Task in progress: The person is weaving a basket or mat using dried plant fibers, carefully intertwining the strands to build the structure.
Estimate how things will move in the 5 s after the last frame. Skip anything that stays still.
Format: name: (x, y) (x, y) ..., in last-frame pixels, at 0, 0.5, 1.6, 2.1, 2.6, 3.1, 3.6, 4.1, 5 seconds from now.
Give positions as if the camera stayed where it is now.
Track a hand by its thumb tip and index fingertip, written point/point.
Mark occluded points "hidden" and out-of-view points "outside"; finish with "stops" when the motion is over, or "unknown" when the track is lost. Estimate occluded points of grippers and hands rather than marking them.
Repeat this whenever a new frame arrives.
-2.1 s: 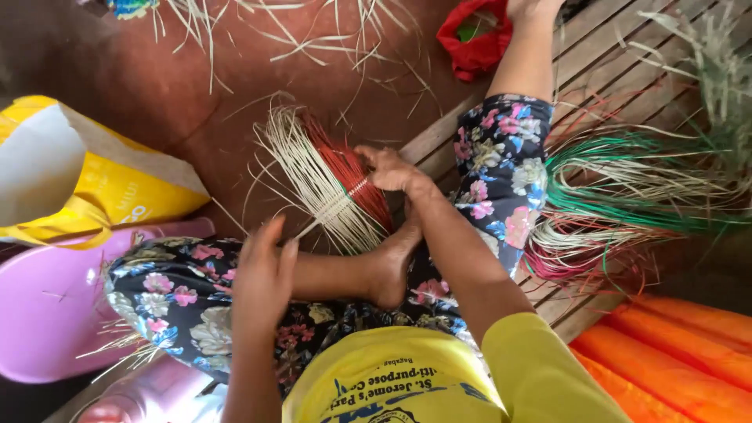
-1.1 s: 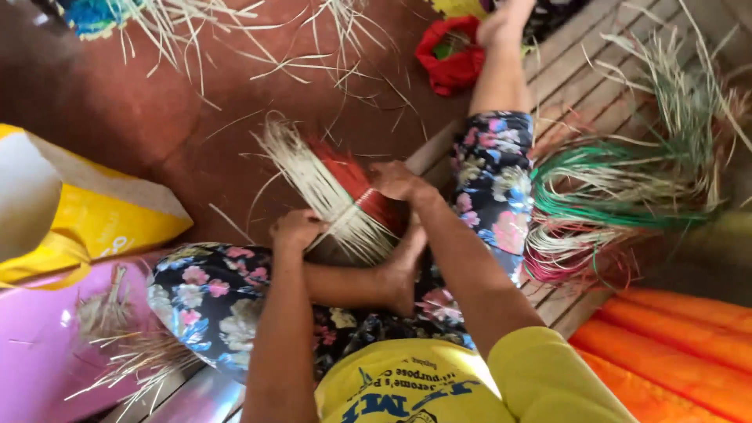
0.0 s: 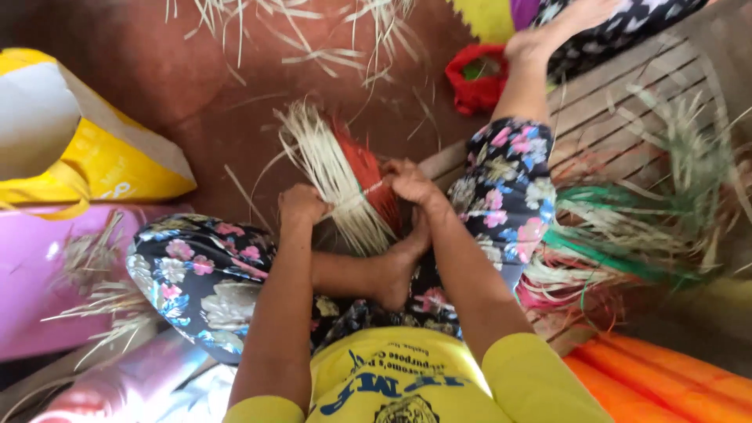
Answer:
cream and red fiber weaving piece: (340, 179) (342, 178) (341, 163) (346, 161) (342, 163) (343, 161) (343, 166) stops
left hand: (324, 210)/(321, 207) (329, 209)/(327, 205) (333, 210)/(328, 209) (332, 210)/(328, 208) (339, 214)/(327, 206) (331, 209)/(325, 206) (331, 214)/(327, 212) (340, 216)/(329, 211) (331, 220)/(326, 211)
right hand: (380, 182)/(378, 174) (362, 183)/(357, 178) (342, 193)/(330, 188) (338, 202)/(339, 199) (352, 234)/(358, 234) (347, 183)/(335, 183) (338, 194)/(331, 190) (350, 221)/(361, 224) (340, 196)/(341, 199)

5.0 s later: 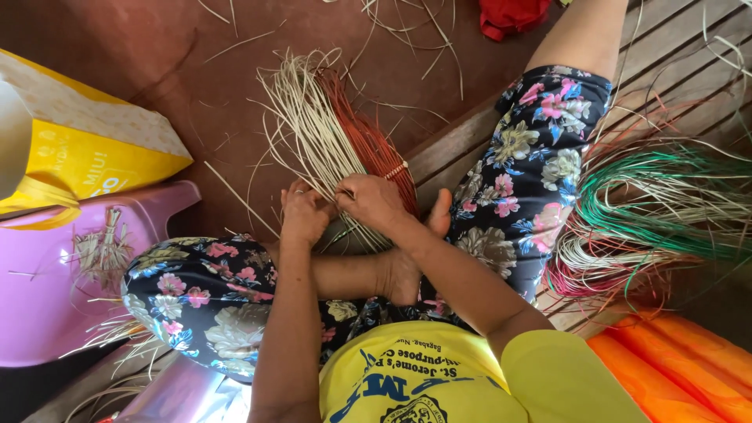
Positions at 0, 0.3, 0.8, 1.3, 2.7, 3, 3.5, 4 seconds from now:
right hand: (337, 196)/(340, 195) (344, 195)/(339, 191) (343, 221)/(344, 218) (350, 203)/(345, 200) (334, 198)/(330, 197) (329, 199)/(329, 194) (344, 218)/(354, 216) (329, 201)/(328, 194)

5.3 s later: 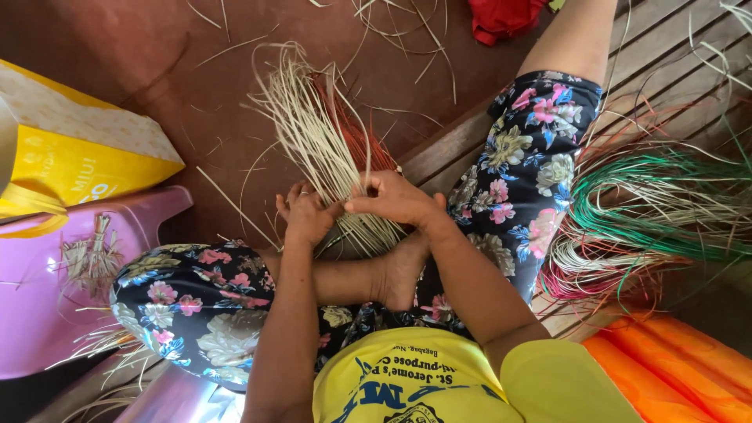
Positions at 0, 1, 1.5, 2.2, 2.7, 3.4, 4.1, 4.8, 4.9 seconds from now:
left hand: (341, 206)/(331, 200) (342, 200)/(335, 193) (337, 207)/(329, 190) (347, 196)/(328, 209) (342, 202)/(333, 193) (344, 200)/(340, 199) (350, 198)/(338, 187) stops
right hand: (352, 206)/(358, 210) (347, 202)/(352, 204) (341, 194)/(360, 200) (348, 202)/(351, 203) (348, 206)/(355, 204) (346, 197)/(357, 198) stops

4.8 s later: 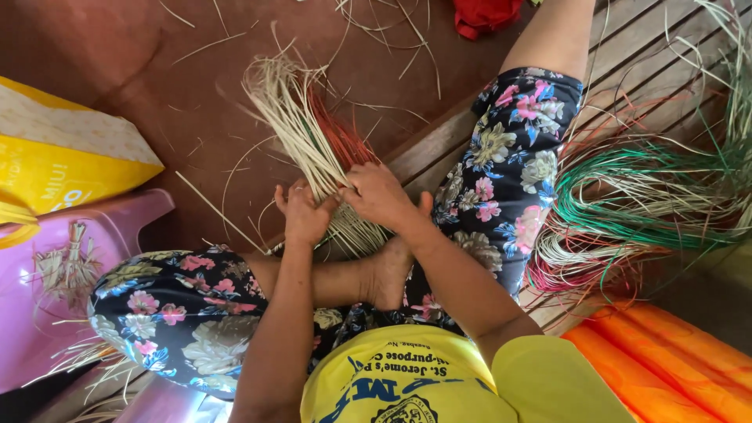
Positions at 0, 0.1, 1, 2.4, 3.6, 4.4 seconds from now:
left hand: (339, 198)/(331, 188) (338, 196)/(332, 189) (343, 196)/(331, 197) (350, 194)/(334, 200) (353, 194)/(329, 206) (350, 193)/(331, 199)
right hand: (339, 194)/(355, 198) (336, 192)/(352, 196) (353, 205)/(356, 204) (344, 189)/(348, 185) (348, 190)/(360, 189) (351, 186)/(356, 188)

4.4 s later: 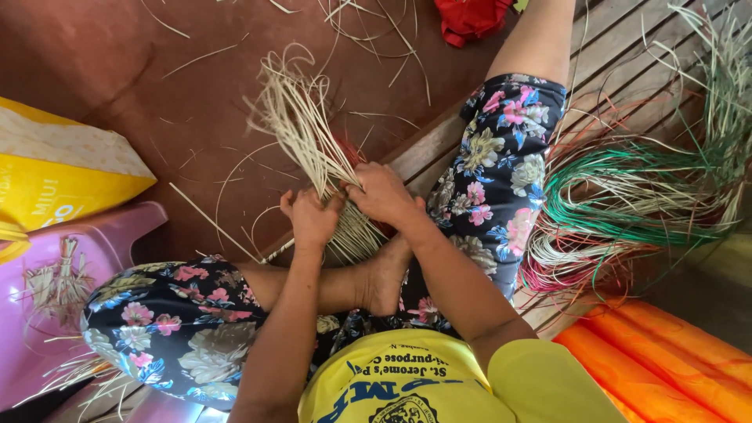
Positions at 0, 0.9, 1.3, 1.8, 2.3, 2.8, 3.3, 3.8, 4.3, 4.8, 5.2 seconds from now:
cream and red fiber weaving piece: (325, 167) (332, 167) (330, 166) (330, 167) (331, 167) (333, 168) (336, 168) (327, 168) (344, 173) stops
right hand: (347, 189)/(352, 191) (347, 189)/(354, 187) (352, 203)/(358, 197) (356, 186)/(360, 186) (350, 193)/(360, 191) (350, 194)/(355, 191) (365, 208)/(368, 202) (343, 192)/(357, 190) (358, 196)/(364, 194) (357, 210)/(367, 210) (355, 201)/(365, 206)

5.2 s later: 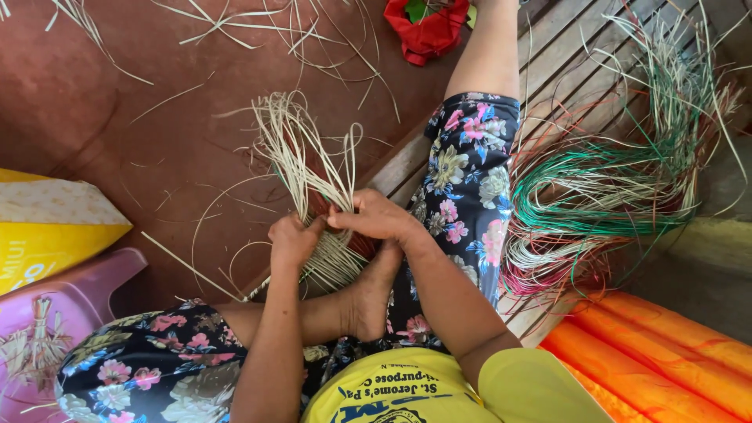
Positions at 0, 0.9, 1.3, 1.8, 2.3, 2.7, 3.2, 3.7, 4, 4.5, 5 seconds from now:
left hand: (325, 221)/(310, 229) (332, 221)/(313, 227) (325, 219)/(314, 232) (328, 224)/(320, 227) (330, 224)/(318, 226) (328, 221)/(319, 230) (337, 220)/(315, 231) (331, 224)/(312, 232) (329, 222)/(323, 229) (334, 221)/(318, 233) (340, 220)/(320, 231)
right hand: (328, 227)/(339, 231) (325, 217)/(334, 213) (332, 224)/(335, 219) (331, 212)/(334, 212) (334, 221)/(335, 216) (328, 222)/(337, 218) (338, 228)/(345, 225) (330, 221)/(337, 219) (335, 228)/(340, 221) (339, 217)/(339, 213) (335, 219)/(349, 216)

